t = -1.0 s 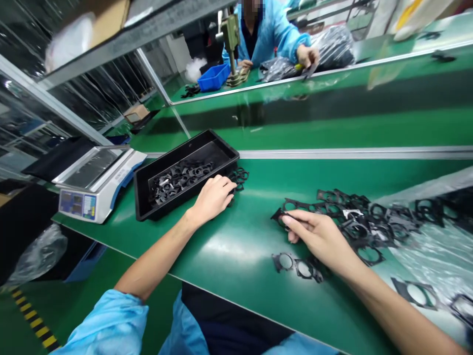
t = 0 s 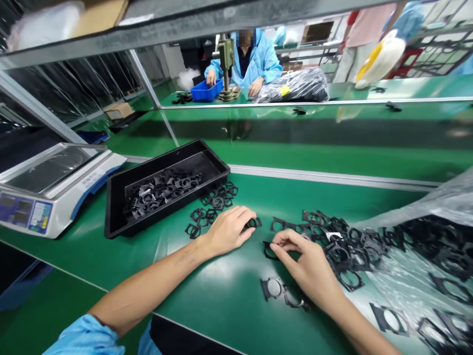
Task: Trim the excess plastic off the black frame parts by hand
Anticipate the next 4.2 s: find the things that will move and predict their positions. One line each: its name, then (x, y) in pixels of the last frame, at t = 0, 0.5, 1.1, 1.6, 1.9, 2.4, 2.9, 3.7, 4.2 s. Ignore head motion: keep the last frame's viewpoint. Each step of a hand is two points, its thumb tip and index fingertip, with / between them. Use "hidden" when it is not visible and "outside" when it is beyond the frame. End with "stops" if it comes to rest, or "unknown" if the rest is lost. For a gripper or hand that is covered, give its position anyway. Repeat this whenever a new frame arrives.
black plastic frame part: (271, 250) (269, 237) (268, 235) (269, 233) (266, 234) (264, 243) (263, 243) (265, 237) (265, 238)
left hand: (252, 226)/(253, 221) (248, 217)/(252, 216) (248, 216)/(252, 217) (255, 230)/(261, 232) (258, 236)/(263, 237) (258, 236)/(262, 237) (258, 235)/(261, 239) (258, 233)/(257, 234) (258, 233)/(256, 236)
right hand: (273, 240)/(271, 245) (271, 232)/(272, 235) (273, 235)/(275, 235) (274, 231)/(280, 232) (272, 234)/(277, 236) (264, 244)/(270, 244) (264, 244)/(270, 244) (267, 240)/(273, 244) (267, 239)/(272, 246)

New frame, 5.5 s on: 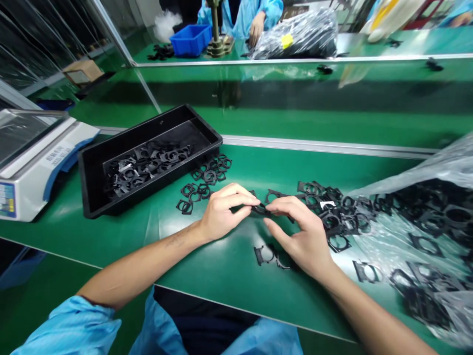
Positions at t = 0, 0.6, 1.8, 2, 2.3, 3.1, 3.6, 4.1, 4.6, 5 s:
black plastic frame part: (261, 210) (265, 212) (268, 212) (271, 214) (272, 215) (272, 213) (271, 214) (270, 215) (269, 217) (266, 213)
left hand: (252, 203)/(261, 204) (261, 211)/(264, 207) (262, 213)/(264, 210) (263, 216)/(268, 216) (265, 223)/(269, 221) (261, 218)/(273, 218) (263, 218)/(268, 218) (263, 217)/(267, 217) (262, 217)/(266, 217) (260, 209)/(262, 208)
right hand: (268, 215)/(266, 212) (273, 210)/(269, 210) (274, 210)/(269, 207) (277, 210)/(270, 208) (277, 211)/(270, 209) (275, 214)/(271, 209) stops

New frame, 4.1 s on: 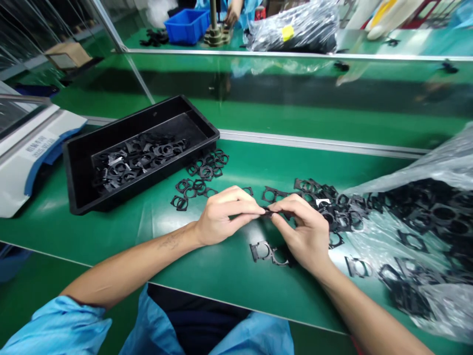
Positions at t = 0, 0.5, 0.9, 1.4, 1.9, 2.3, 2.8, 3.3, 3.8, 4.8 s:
left hand: (260, 214)/(265, 214) (260, 213)/(263, 214) (258, 206)/(259, 205) (259, 206)/(254, 201) (259, 208)/(254, 203) (261, 211)/(255, 205) (262, 208)/(253, 202) (256, 196)/(252, 200) (259, 207)/(254, 200) (258, 206)/(252, 201)
right hand: (271, 210)/(270, 212) (269, 210)/(268, 212) (269, 209)/(270, 213) (265, 208)/(266, 207) (262, 210)/(267, 211) (266, 208)/(270, 211) (265, 205)/(270, 210) (264, 211)/(262, 211) (258, 216)/(261, 215) (259, 215)/(261, 217)

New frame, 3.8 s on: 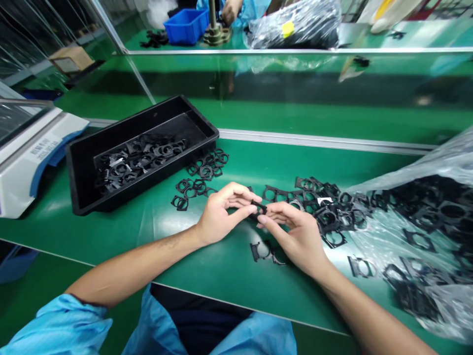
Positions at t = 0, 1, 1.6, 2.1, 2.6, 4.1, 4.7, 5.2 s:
black plastic frame part: (259, 208) (259, 210) (260, 217) (260, 208) (262, 211) (260, 221) (260, 210) (260, 209)
left hand: (258, 207)/(253, 200) (258, 205)/(252, 201) (257, 207)/(263, 208) (258, 206)/(263, 201) (261, 210)/(260, 206) (264, 221)/(262, 211) (262, 209)/(252, 201) (264, 210)/(254, 202)
right hand: (258, 215)/(261, 215) (259, 214)/(261, 217) (266, 205)/(265, 219) (260, 212)/(260, 208) (262, 211)/(264, 210) (258, 208)/(268, 210) (259, 209)/(261, 213) (262, 212)/(265, 216)

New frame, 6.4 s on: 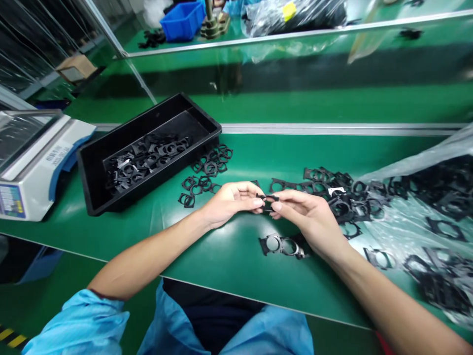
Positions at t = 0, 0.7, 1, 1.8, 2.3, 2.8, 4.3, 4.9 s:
black plastic frame part: (267, 203) (271, 194) (268, 198) (267, 206) (268, 207) (264, 207) (252, 173) (181, 143)
black plastic frame part: (277, 186) (277, 186) (277, 186) (277, 186) (277, 186) (277, 186) (277, 186) (276, 196)
left hand: (268, 202)/(262, 198) (268, 193)/(258, 191) (269, 199)/(260, 191) (263, 203)/(264, 206) (267, 202)/(263, 198) (268, 199)/(265, 195) (244, 174)/(246, 173) (176, 150)/(181, 147)
right hand: (269, 202)/(269, 204) (274, 198)/(271, 195) (267, 207)/(268, 202) (267, 208)/(269, 212) (269, 207)/(265, 209) (267, 211)/(266, 208) (278, 193)/(273, 178) (277, 195)/(272, 198)

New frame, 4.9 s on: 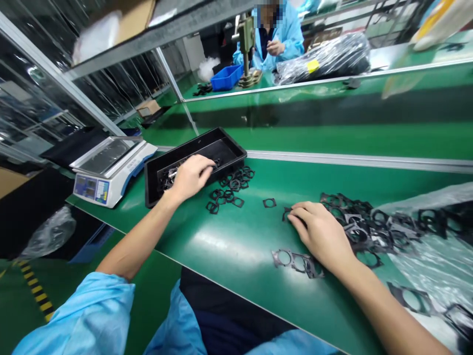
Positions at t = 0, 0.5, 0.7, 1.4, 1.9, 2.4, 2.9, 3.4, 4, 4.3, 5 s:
black plastic frame part: (288, 214) (289, 219) (289, 220) (291, 218) (283, 214) (280, 210) (283, 211) (279, 213) stops
small black plastic ring: hidden (233, 183) (251, 177) (280, 196) (275, 208) (274, 207) (272, 206) (275, 214) stops
left hand: (211, 169)/(215, 167) (234, 184)/(237, 177) (246, 181)/(248, 174) (277, 201)/(279, 194) (271, 211)/(276, 203) (272, 212)/(277, 203) (271, 211)/(276, 202) (273, 217)/(281, 208) stops
right hand: (290, 214)/(286, 217) (285, 221)/(285, 210) (285, 222)/(283, 212) (289, 215)/(289, 216) (282, 215)/(283, 215) (288, 207)/(286, 211) (281, 213)/(287, 204) (278, 216)/(284, 220) stops

